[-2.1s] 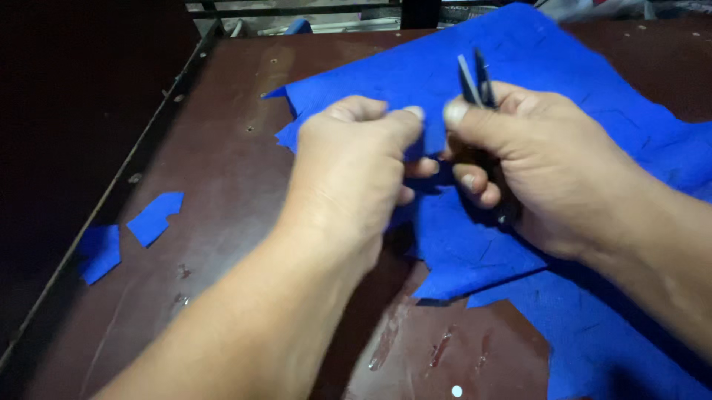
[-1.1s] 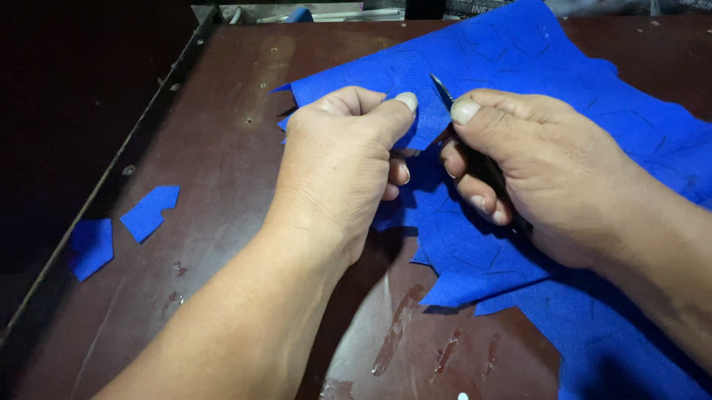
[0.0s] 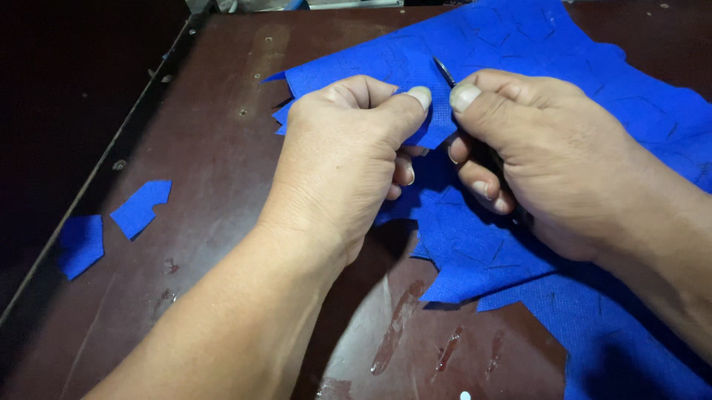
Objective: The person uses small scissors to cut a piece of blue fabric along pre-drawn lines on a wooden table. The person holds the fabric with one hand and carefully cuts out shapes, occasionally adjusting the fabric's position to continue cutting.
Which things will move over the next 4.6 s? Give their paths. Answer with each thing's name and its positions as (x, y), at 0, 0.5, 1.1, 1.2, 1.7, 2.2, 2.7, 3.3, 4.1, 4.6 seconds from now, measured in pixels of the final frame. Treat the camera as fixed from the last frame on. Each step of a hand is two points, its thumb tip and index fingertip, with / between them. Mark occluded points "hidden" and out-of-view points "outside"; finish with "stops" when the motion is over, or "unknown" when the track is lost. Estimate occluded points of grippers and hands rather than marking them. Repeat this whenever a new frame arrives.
black thread snips: (482, 153) (503, 127) (500, 134) (493, 147) (471, 161) (472, 163) (471, 162) (472, 163) (494, 142) (502, 132)
small blue fabric piece: (429, 107) (442, 129) (401, 79) (399, 75) (396, 72) (398, 73) (398, 72) (402, 75) (430, 120) (416, 87)
left hand: (426, 91)/(407, 120) (429, 138)/(445, 121) (389, 82)/(376, 89) (379, 77)/(369, 89) (379, 72)/(367, 91) (384, 72)/(373, 88) (387, 71)/(376, 87) (396, 77)/(382, 89) (399, 130)/(435, 102) (399, 91)/(392, 93)
right hand: (453, 90)/(461, 129) (496, 40)/(459, 82) (495, 62)/(445, 115) (469, 93)/(419, 125) (439, 101)/(418, 152) (437, 106)/(422, 149) (438, 111)/(422, 149) (438, 110)/(425, 147) (453, 85)/(467, 125) (508, 50)/(451, 103)

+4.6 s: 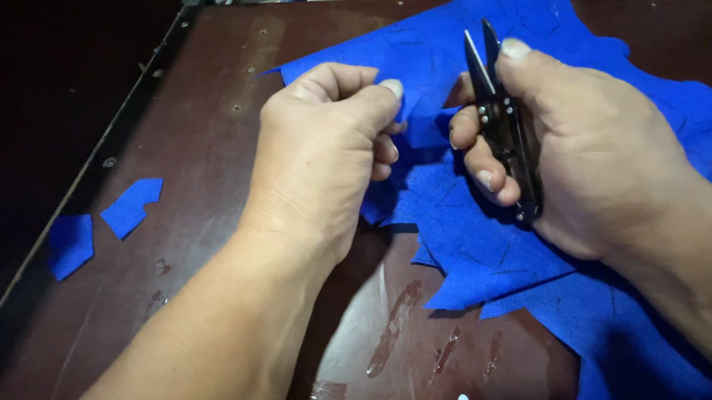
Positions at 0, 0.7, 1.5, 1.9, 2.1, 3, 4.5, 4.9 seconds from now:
black thread snips: (503, 128) (472, 160) (474, 159) (477, 160) stops
small blue fabric piece: (414, 80) (395, 71) (392, 67) (413, 72) (411, 72) (411, 80) (405, 70) (404, 65)
left hand: (396, 84)/(388, 87) (378, 75)/(364, 72) (379, 70)/(368, 62) (390, 77)/(378, 64) (391, 77)/(378, 65) (405, 105)/(393, 94) (398, 103)/(388, 84) (394, 97)/(386, 83)
right hand: (510, 41)/(450, 97) (440, 103)/(416, 155) (437, 102)/(417, 153) (439, 99)/(422, 148) (435, 103)/(424, 150) (444, 99)/(426, 150) stops

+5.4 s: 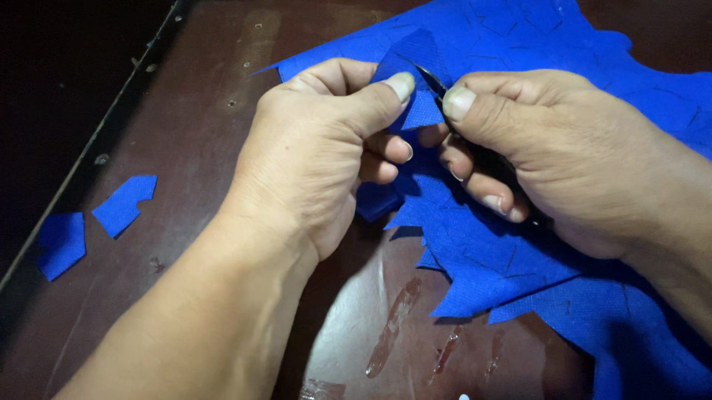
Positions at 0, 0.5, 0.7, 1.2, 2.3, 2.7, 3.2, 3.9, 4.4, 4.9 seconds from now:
small blue fabric piece: (416, 76) (411, 70) (405, 60) (408, 64) (416, 78) (424, 79) (429, 81) (431, 81) (424, 81) (430, 81)
left hand: (410, 80)/(398, 90) (404, 85)/(396, 81) (401, 78)/(380, 78) (405, 80)/(391, 85) (411, 79)/(385, 85) (415, 80)/(395, 96) (418, 81)/(393, 104) stops
right hand: (439, 92)/(452, 160) (442, 93)/(430, 142) (440, 92)/(431, 144) (435, 101)/(432, 150) (439, 96)/(432, 149) (441, 95)/(432, 145) (440, 94)/(436, 148) (443, 95)/(439, 146) (449, 88)/(450, 159) (441, 91)/(425, 143)

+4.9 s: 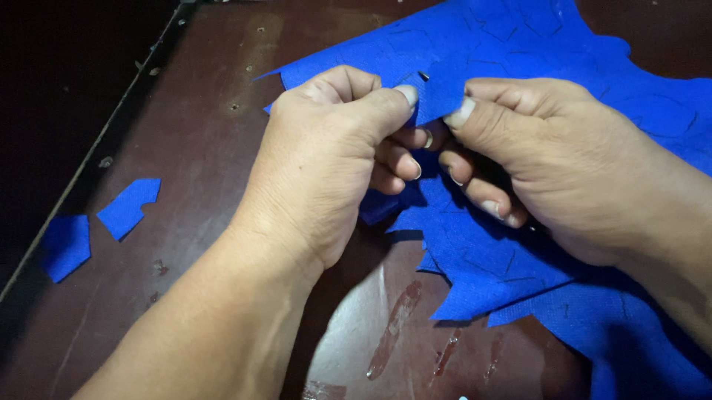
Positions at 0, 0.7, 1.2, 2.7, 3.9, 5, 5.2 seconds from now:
black thread snips: (484, 163) (491, 150) (484, 157) (483, 163) (483, 161) stops
small blue fabric piece: (429, 87) (397, 79) (410, 93) (404, 93) (409, 83) (418, 96) (427, 106)
left hand: (410, 96)/(390, 111) (388, 90)/(377, 84) (388, 70)/(395, 84) (385, 74)/(372, 77) (382, 68)/(385, 78) (401, 77)/(395, 80) (411, 84)/(402, 85)
right hand: (440, 96)/(425, 147) (463, 86)/(434, 137) (451, 104)/(419, 157) (443, 107)/(424, 163) (444, 105)/(434, 173) (453, 102)/(449, 189) (451, 106)/(453, 182)

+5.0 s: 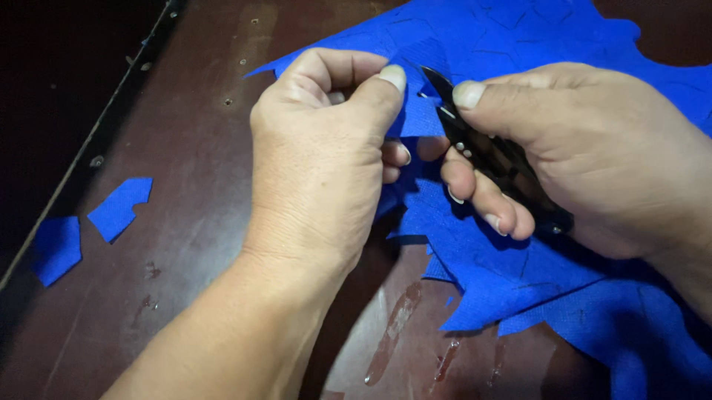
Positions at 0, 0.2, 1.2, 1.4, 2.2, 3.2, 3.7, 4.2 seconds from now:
black thread snips: (492, 156) (490, 156) (493, 159) (492, 160) (491, 161) (496, 175) (510, 184) (534, 127)
small blue fabric piece: (416, 89) (425, 99) (427, 102) (428, 104) (428, 105) (342, 110) (263, 159) (468, 124)
left hand: (397, 69)/(391, 72) (409, 77)/(399, 77) (411, 79)/(396, 83) (410, 80)/(396, 84) (416, 88)/(408, 92) (324, 100)/(317, 80) (249, 157)/(241, 136) (464, 124)/(446, 97)
right hand: (454, 95)/(450, 188) (452, 99)/(454, 180) (446, 92)/(459, 174) (444, 93)/(457, 166) (443, 97)/(460, 160) (467, 109)/(438, 162) (485, 123)/(455, 169) (484, 106)/(476, 86)

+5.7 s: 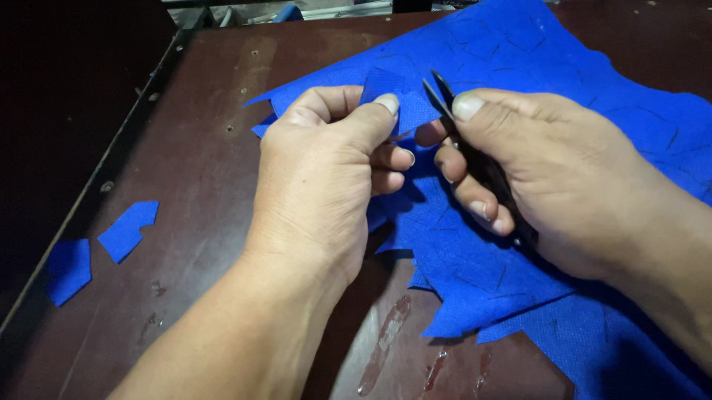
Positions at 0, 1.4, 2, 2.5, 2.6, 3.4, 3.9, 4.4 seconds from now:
black thread snips: (478, 164) (476, 198) (469, 178) (456, 167) (476, 136) (538, 163) (552, 107) (548, 226)
small blue fabric piece: (400, 100) (229, 208) (163, 223) stops
large blue fabric sheet with drawn outlines: (532, 80) (532, 80) (501, 109) (490, 97) (498, 74) (468, 95) (495, 100) (523, 87)
left hand: (393, 96)/(376, 101) (201, 211)/(209, 189) (346, 171)/(287, 168) (324, 123)/(277, 137) (298, 98)/(266, 134) (356, 97)/(326, 123) (385, 100)/(343, 145) (428, 93)/(401, 113)
right hand: (452, 97)/(435, 147) (439, 211)/(429, 206) (423, 184)/(406, 176) (414, 201)/(395, 190) (430, 169)/(419, 160) (515, 107)/(460, 129) (547, 96)/(536, 102) (529, 146)/(472, 172)

